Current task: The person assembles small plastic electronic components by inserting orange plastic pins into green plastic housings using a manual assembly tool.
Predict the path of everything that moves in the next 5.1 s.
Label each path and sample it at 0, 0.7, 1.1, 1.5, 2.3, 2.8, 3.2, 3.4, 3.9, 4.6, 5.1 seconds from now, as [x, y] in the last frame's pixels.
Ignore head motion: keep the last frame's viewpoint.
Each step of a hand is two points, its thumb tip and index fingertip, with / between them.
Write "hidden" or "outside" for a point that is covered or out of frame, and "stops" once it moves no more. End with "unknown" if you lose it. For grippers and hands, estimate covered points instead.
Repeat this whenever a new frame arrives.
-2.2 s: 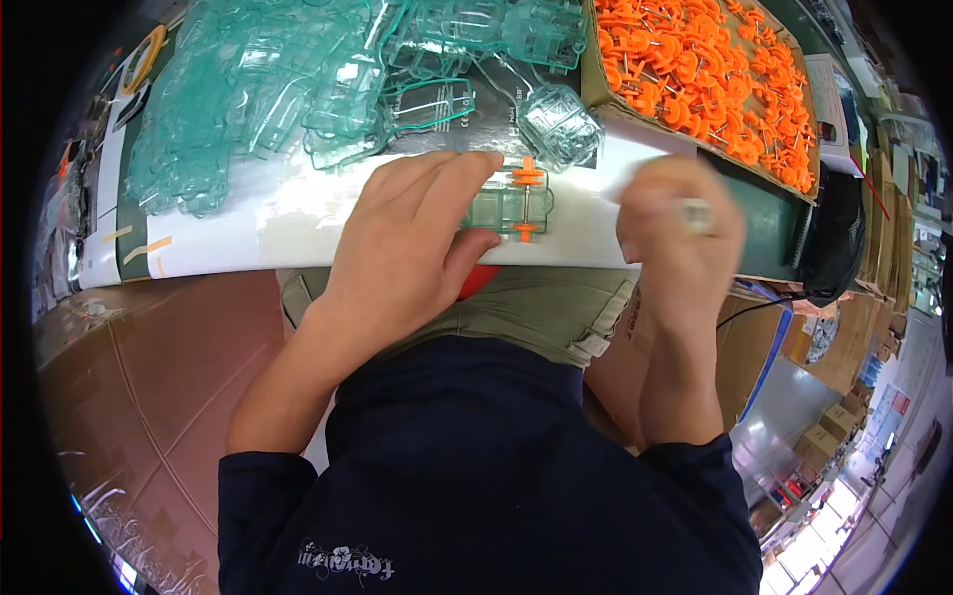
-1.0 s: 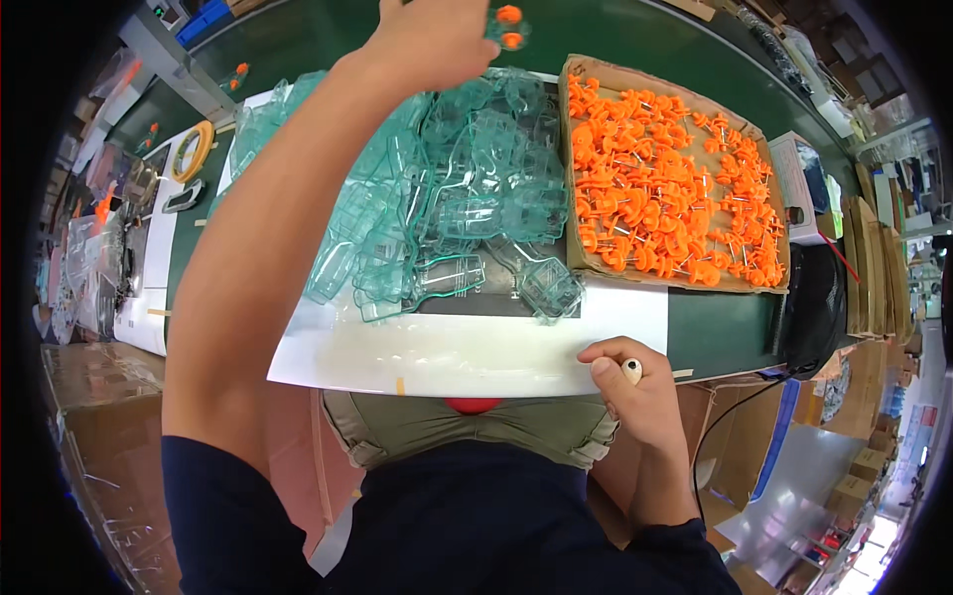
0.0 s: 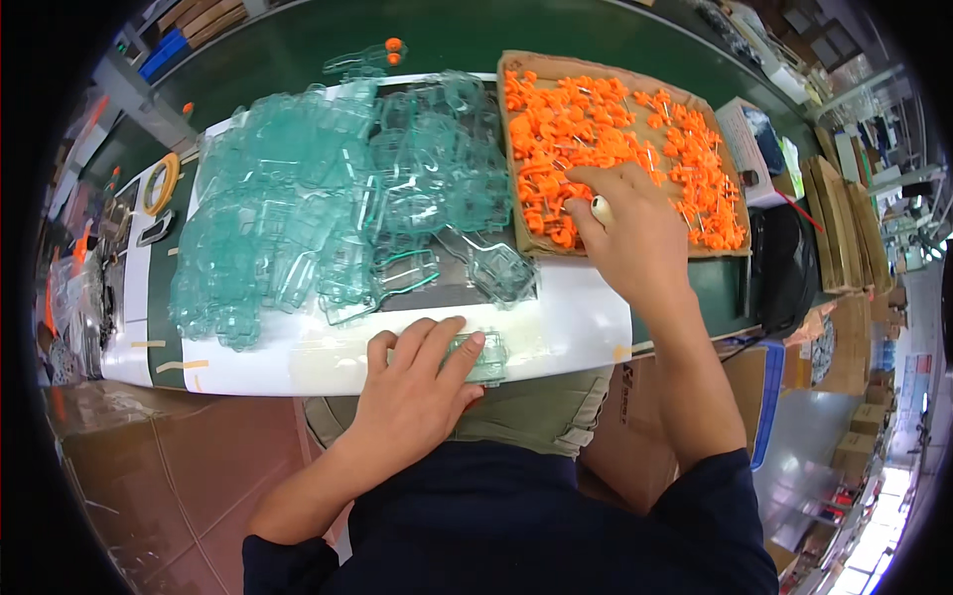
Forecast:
white glue tube with needle tip: [602, 211] [630, 175] [594, 309] [612, 341] [551, 358] [557, 351] hidden hidden hidden hidden [576, 317]
clear green plastic housing: [471, 357] [487, 336] [467, 339] [445, 359] [445, 359] [445, 359] [467, 346] [473, 350] [488, 346] [482, 345] [472, 347]
metal pin with orange wheels: hidden hidden [516, 311] [491, 357] [504, 373] [491, 350] [486, 343] [489, 346] [491, 344] stops
left hand: [470, 378]/[480, 340] [475, 356]/[480, 323] [468, 326]/[465, 292] [489, 384]/[484, 321] [494, 399]/[488, 335] [491, 376]/[492, 322] [476, 362]/[484, 316] [478, 362]/[485, 318] [485, 363]/[488, 320] [485, 355]/[487, 320] [475, 368]/[473, 314]
right hand: [586, 210]/[588, 187] [600, 179]/[592, 158] [539, 293]/[530, 273] [609, 306]/[586, 332] [723, 327]/[652, 386] [714, 309]/[651, 361] [642, 277]/[592, 335] [605, 254]/[572, 317] [557, 246]/[550, 308] [606, 317]/[569, 367] [534, 302]/[523, 325]

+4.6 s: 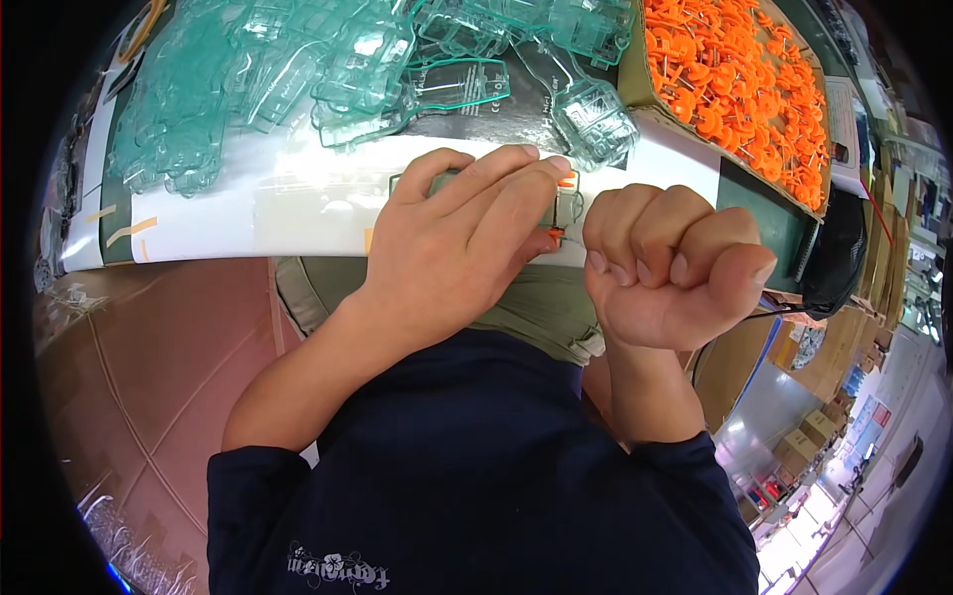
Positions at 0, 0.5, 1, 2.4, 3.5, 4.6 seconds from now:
white glue tube with needle tip: hidden [712, 209] [667, 257] [734, 204] [706, 41] [709, 174]
clear green plastic housing: [548, 208] [535, 207] [565, 177] hidden hidden hidden
metal pin with orange wheels: [558, 208] [557, 200] [612, 175] hidden hidden hidden
clear green plastic housing: hidden hidden hidden [539, 207] [550, 175] [531, 213]
left hand: [535, 224]/[560, 175] [520, 238]/[545, 161] [521, 222]/[572, 112] [527, 202]/[559, 172] [522, 211]/[531, 171] [579, 198]/[656, 91]
right hand: [774, 230]/[684, 275] [664, 168]/[629, 195] [615, 245]/[612, 211] [703, 177]/[691, 174] [700, 49]/[707, 48] [656, 91]/[633, 130]

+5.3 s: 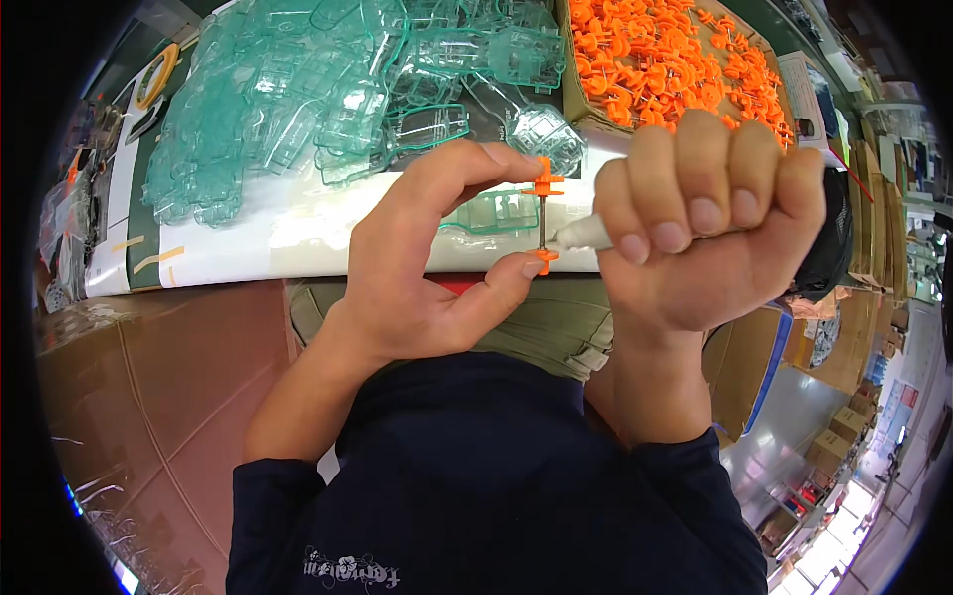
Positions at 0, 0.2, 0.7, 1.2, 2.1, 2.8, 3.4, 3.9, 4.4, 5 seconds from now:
white glue tube with needle tip: [599, 231] [614, 210] [603, 220] [610, 193] hidden hidden [591, 236] [641, 245] [643, 244] [650, 244]
clear green plastic housing: [479, 214] [479, 214] [479, 214] [496, 213] [504, 209] [501, 210] [493, 217] [534, 144] outside [663, 64]
metal pin with orange wheels: [543, 219] [546, 231] [524, 205] [518, 210] [519, 209] [518, 211] [521, 210] [569, 144] outside [646, 58]
left hand: [511, 268]/[515, 158] [523, 276]/[514, 172] [512, 240]/[521, 169] [508, 235]/[516, 174] [504, 240]/[513, 179] [503, 241]/[513, 176] [484, 251]/[492, 177] [496, 165]/[535, 68] [563, 19]/outside [588, 124]/[693, 11]
right hand: [791, 146]/[758, 242] [832, 179]/[772, 258] [786, 172]/[735, 240] [687, 127]/[635, 185] [698, 156]/[652, 221] [645, 136]/[607, 214] [552, 237]/[546, 191] [599, 235]/[601, 234] [604, 229]/[605, 232] [608, 230]/[608, 238]

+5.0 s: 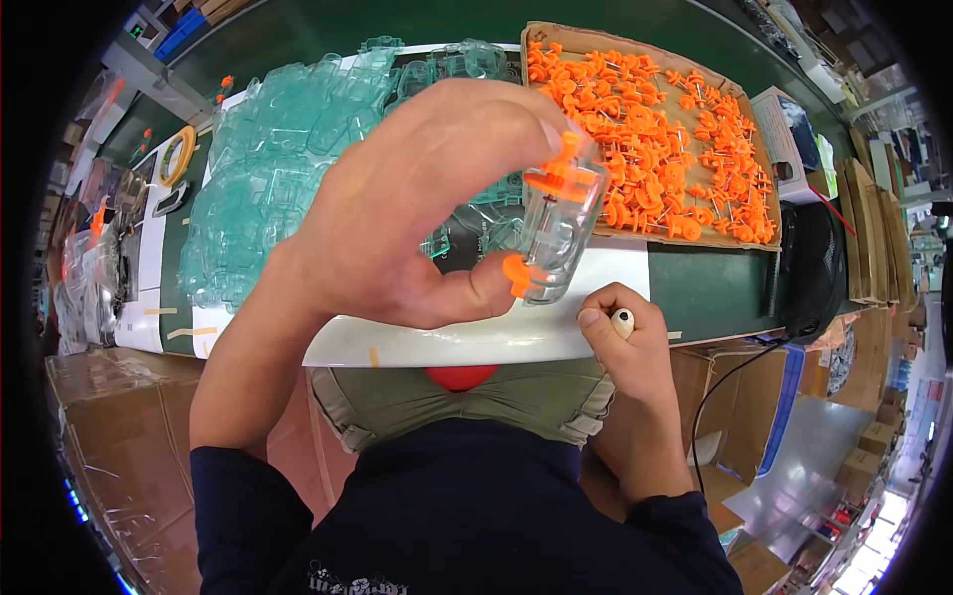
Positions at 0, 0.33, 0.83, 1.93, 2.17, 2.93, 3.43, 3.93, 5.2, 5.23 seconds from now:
white glue tube with needle tip: [622, 323] hidden hidden [589, 325] [625, 337] [630, 335] [628, 308] [594, 139] [568, 386] [564, 386]
clear green plastic housing: [554, 223] [505, 316] [500, 324] [496, 311] [530, 226] [389, 24] [389, 24] [389, 24] hidden hidden
metal pin with orange wheels: [542, 219] [513, 314] [513, 318] [515, 309] [548, 215] [455, 73] [414, 23] stops
clear green plastic housing: hidden hidden hidden hidden hidden [488, 44] [470, 310] [471, 314] [456, 306] [456, 306]
left hand: [524, 257]/[583, 158] [484, 337]/[516, 290] [483, 344]/[507, 294] [482, 342]/[496, 276] [486, 247]/[514, 161] [486, 40]/[474, 27] [465, 313]/[489, 277] [465, 344]/[483, 314] [483, 362]/[482, 305] [482, 363]/[480, 305]
right hand: [583, 314]/[585, 320] [697, 268]/[664, 317] [640, 290]/[608, 346] [550, 327]/[551, 292] [582, 331]/[576, 321] [589, 328]/[579, 319] [588, 297]/[583, 294] [588, 140]/[589, 129] [503, 371]/[505, 371] [504, 375]/[510, 371]

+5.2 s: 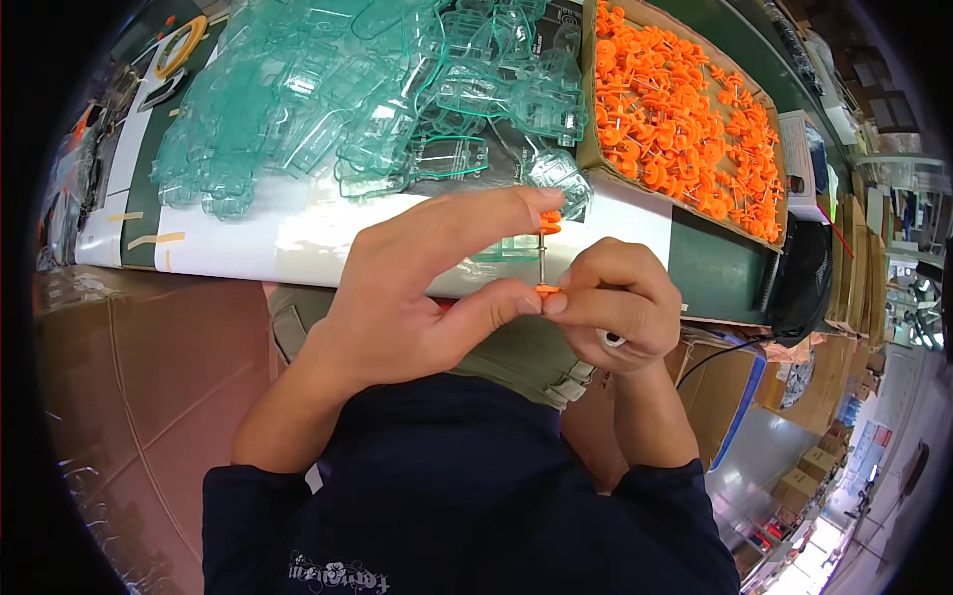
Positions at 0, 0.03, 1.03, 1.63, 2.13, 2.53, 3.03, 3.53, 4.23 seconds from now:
white glue tube with needle tip: [612, 338] [610, 337] [633, 290] [610, 318] [673, 296] [784, 277] [831, 313] [758, 341] [737, 333]
metal pin with orange wheels: [542, 256] [542, 256] [549, 275] [550, 289] [552, 296] [511, 281] [495, 257] [581, 231] [565, 238]
red-handled paintbrush: [834, 229] [834, 229] [834, 229] [834, 229] [834, 229] [834, 229] [859, 250] [729, 287] [706, 283]
left hand: [518, 300]/[541, 231] [517, 301]/[540, 229] [514, 313]/[534, 210] [516, 326]/[533, 221] [505, 329]/[536, 229] [477, 312]/[490, 210] [467, 291]/[474, 196] [547, 268]/[566, 173] [537, 276]/[548, 188]
right hand: [535, 314]/[550, 311] [538, 317]/[556, 312] [818, 288]/[764, 343] [813, 327]/[751, 378] [837, 318]/[788, 348] [816, 243]/[821, 249] [880, 287]/[870, 289] [832, 330]/[820, 310] [810, 309]/[798, 292]

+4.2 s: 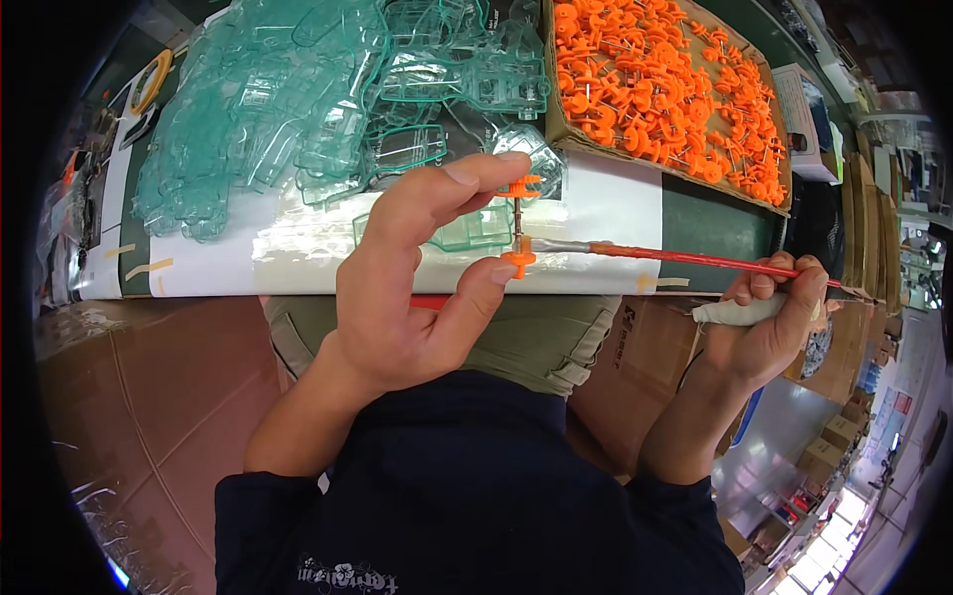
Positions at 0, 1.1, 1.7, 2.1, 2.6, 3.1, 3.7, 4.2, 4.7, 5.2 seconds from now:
white glue tube with needle tip: [740, 311] [760, 326] [748, 314] [785, 311] [843, 227] [791, 290] [603, 293] [606, 260] [579, 281] [563, 253]
clear green plastic housing: [447, 231] [447, 231] [447, 231] [447, 231] [447, 231] [447, 231] [447, 231] [447, 231] [447, 231] [467, 229]
metal pin with orange wheels: [518, 223] [518, 243] [528, 262] [490, 249] [487, 250] [511, 241] [543, 269] [543, 272] [489, 224] [494, 227]
red-handled paintbrush: [692, 259] [687, 273] [688, 261] [767, 228] [860, 200] [846, 194] stops
left hand: [499, 267]/[484, 171] [506, 284]/[529, 192] [516, 303]/[529, 211] [464, 290]/[482, 198] [447, 287]/[457, 198] [476, 276]/[488, 187] [520, 304]/[527, 228] [523, 310]/[528, 229] [477, 254]/[490, 187] [476, 252]/[497, 191]
right hand: [820, 280]/[805, 261] [852, 316]/[833, 291] [827, 287]/[809, 275] [855, 296]/[845, 284] [877, 222]/[873, 225] [878, 308]/[857, 314] [804, 265]/[752, 325] [807, 255]/[754, 313] [748, 231]/[706, 291] [738, 195]/[687, 261]

